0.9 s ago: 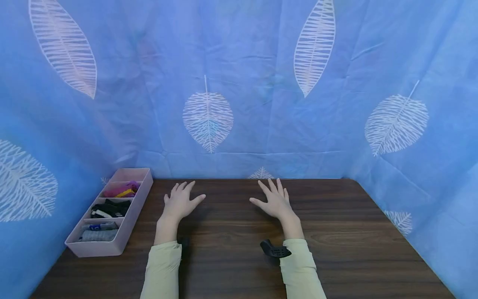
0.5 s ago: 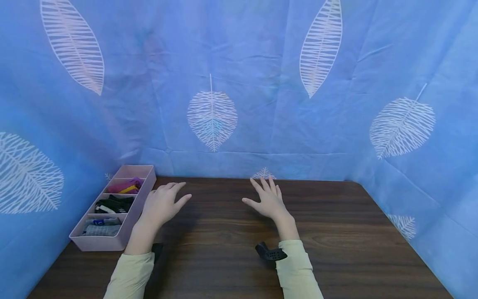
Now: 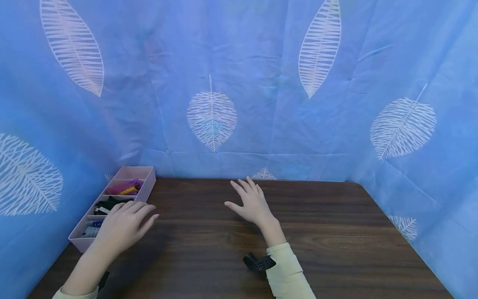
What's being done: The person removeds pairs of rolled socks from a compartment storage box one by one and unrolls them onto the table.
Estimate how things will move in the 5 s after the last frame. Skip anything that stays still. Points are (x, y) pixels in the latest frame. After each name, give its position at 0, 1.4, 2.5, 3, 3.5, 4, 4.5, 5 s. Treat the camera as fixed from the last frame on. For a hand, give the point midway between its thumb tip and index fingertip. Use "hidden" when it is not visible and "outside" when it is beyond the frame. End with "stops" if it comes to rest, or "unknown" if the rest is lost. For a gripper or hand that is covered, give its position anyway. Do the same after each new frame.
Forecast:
gray sock with blue logo: (93, 229) (93, 229) (93, 229) (93, 229) (102, 225) (103, 223) (102, 216) (103, 209)
gray sock with blue logo: (93, 229) (93, 229) (93, 229) (93, 229) (102, 225) (103, 223) (102, 216) (103, 209)
left hand: (162, 213) (115, 244) (114, 241) stops
right hand: (234, 192) (173, 230) (124, 226) (112, 228) (114, 233) (115, 227) (118, 220) (123, 212)

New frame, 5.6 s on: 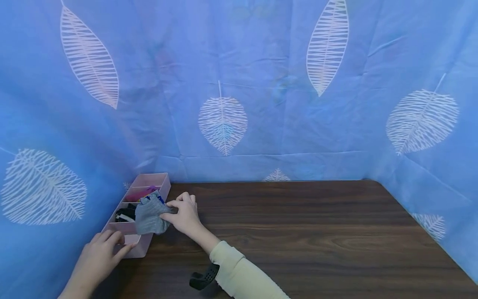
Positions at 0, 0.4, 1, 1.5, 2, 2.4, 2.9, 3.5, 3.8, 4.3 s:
gray sock with blue logo: (151, 215) (162, 213) (197, 205) (220, 204) (245, 203) (262, 202) (289, 198) (315, 202) (302, 209) (280, 220)
gray sock with blue logo: (151, 215) (162, 213) (197, 205) (220, 204) (245, 203) (262, 202) (289, 198) (315, 202) (302, 209) (280, 220)
right hand: (167, 210) (184, 207) (212, 201) (236, 200) (261, 200) (277, 200) (305, 197) (331, 202) (317, 208) (292, 216)

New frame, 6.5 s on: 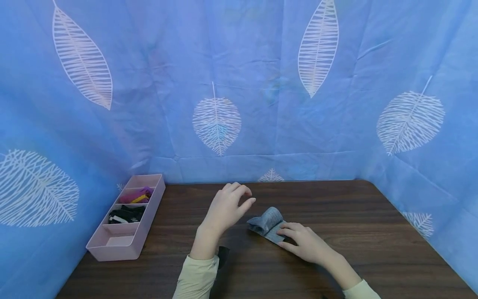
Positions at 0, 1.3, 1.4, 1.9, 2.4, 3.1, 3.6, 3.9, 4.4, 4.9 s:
gray sock with blue logo: (269, 224) (274, 237) (274, 236) (273, 234) (270, 232) (269, 230) (269, 227) (269, 227) (268, 225) (267, 222)
gray sock with blue logo: (269, 224) (274, 237) (274, 236) (273, 234) (270, 232) (269, 230) (269, 227) (269, 227) (268, 225) (267, 222)
left hand: (258, 199) (277, 233) (276, 232) (277, 223) (275, 213) (278, 214) (279, 205) (281, 205) (280, 200) (278, 189)
right hand: (283, 238) (275, 263) stops

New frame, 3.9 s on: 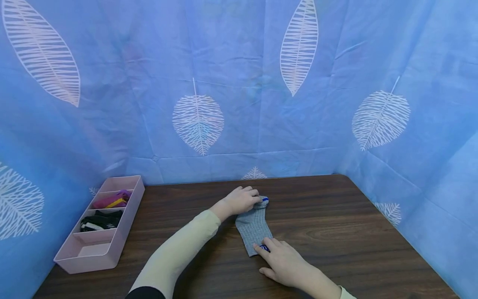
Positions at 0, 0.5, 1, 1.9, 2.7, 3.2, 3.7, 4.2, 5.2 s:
gray sock with blue logo: (254, 225) (253, 223) (252, 220) (254, 217) (270, 224) (273, 230) (285, 233) (293, 230) (317, 223)
gray sock with blue logo: (254, 225) (253, 223) (252, 220) (254, 217) (270, 225) (274, 232) (286, 235) (295, 232) (318, 224)
left hand: (265, 203) (263, 198) (261, 187) (255, 196) (249, 231) (257, 260) (281, 273) (302, 275) (333, 265)
right hand: (260, 259) (261, 259) (260, 258) (273, 250) (294, 225) (295, 221) (296, 218) (295, 210) (317, 203)

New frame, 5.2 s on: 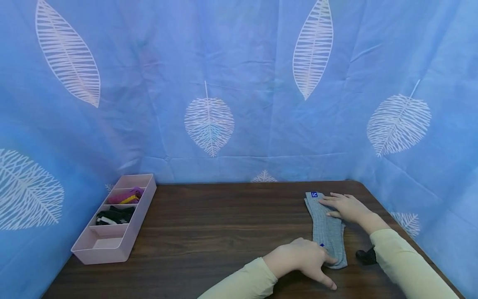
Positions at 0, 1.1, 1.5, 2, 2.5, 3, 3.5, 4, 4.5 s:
gray sock with blue logo: (327, 230) (358, 223) (358, 222) (358, 222) (358, 222) (358, 218) (351, 212) (331, 215) (327, 222)
gray sock with blue logo: (328, 231) (360, 224) (360, 222) (361, 223) (361, 222) (361, 226) stops
left hand: (344, 274) (376, 267) (368, 263) (364, 263) (367, 260) (369, 257) (359, 254) (342, 258) (336, 269)
right hand: (328, 209) (359, 203) (360, 203) (354, 199) (354, 199) (358, 194) (350, 187) (333, 193) (329, 203)

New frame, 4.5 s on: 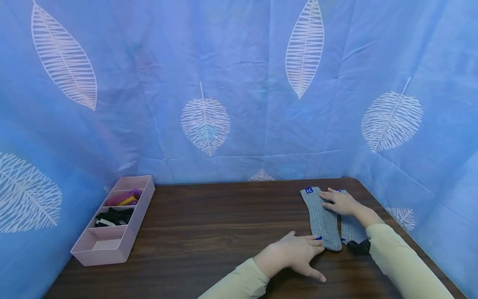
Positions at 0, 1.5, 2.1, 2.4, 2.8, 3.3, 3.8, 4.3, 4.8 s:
left hand: (332, 264) (262, 251) (214, 231) (188, 223) (152, 215) (120, 222) (121, 231) (126, 235) (125, 237)
right hand: (325, 200) (305, 214) (268, 227) (249, 231) (225, 240) (199, 242) (171, 248) (157, 241) (145, 230)

